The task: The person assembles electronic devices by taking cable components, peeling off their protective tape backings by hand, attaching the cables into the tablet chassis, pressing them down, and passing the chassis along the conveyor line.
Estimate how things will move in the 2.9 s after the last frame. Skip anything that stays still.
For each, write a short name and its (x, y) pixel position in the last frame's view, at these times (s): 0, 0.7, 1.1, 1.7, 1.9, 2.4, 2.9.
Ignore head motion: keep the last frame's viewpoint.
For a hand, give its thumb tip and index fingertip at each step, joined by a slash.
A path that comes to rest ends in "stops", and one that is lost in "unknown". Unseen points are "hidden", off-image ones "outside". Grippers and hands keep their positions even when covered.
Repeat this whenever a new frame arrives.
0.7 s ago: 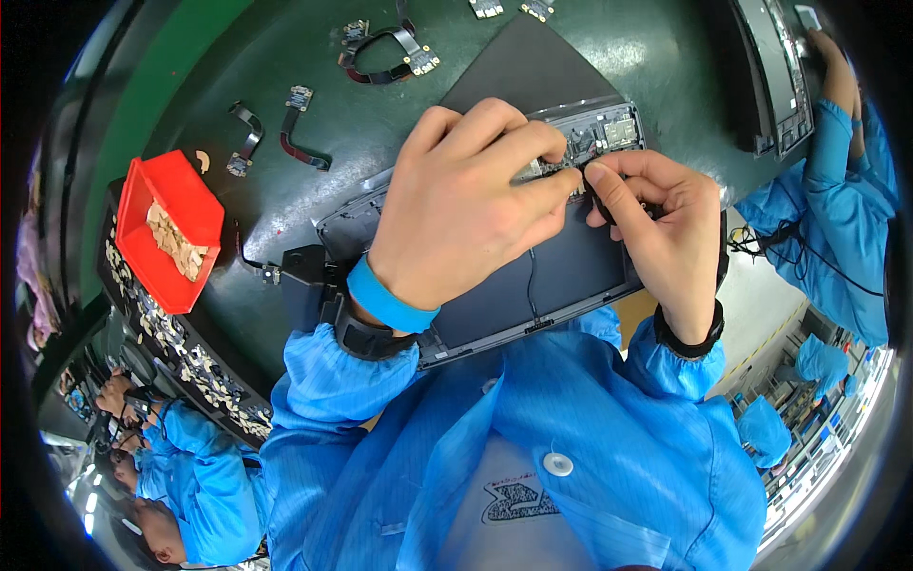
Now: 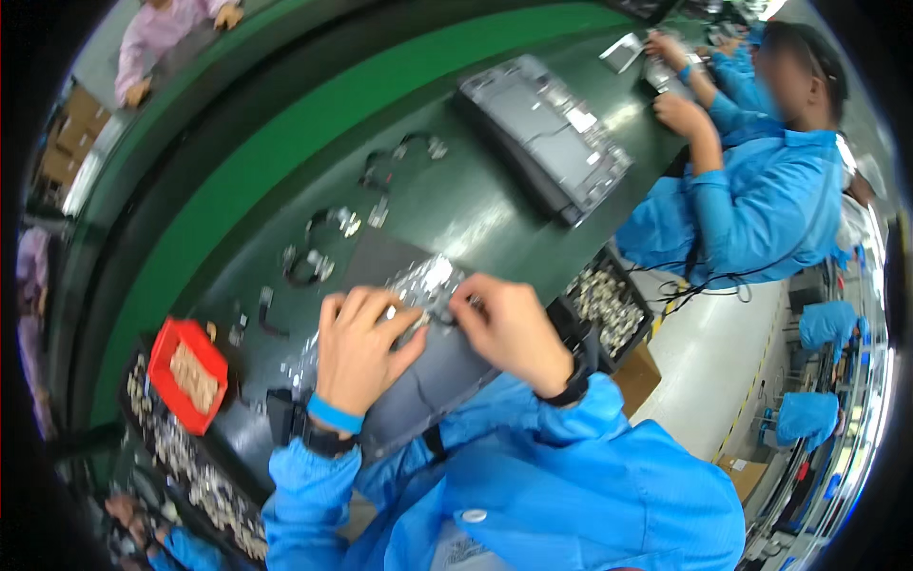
left hand: (420, 334)/(417, 314) (462, 336)/(468, 318) (463, 333)/(469, 316) (492, 393)/(462, 320) (469, 383)/(465, 318) (475, 382)/(452, 308) (510, 402)/(494, 323)
right hand: (460, 304)/(464, 298) (518, 284)/(511, 270) (510, 289)/(501, 277) (476, 295)/(481, 291) (473, 294)/(484, 272) (474, 255)/(478, 258) (502, 266)/(486, 250)

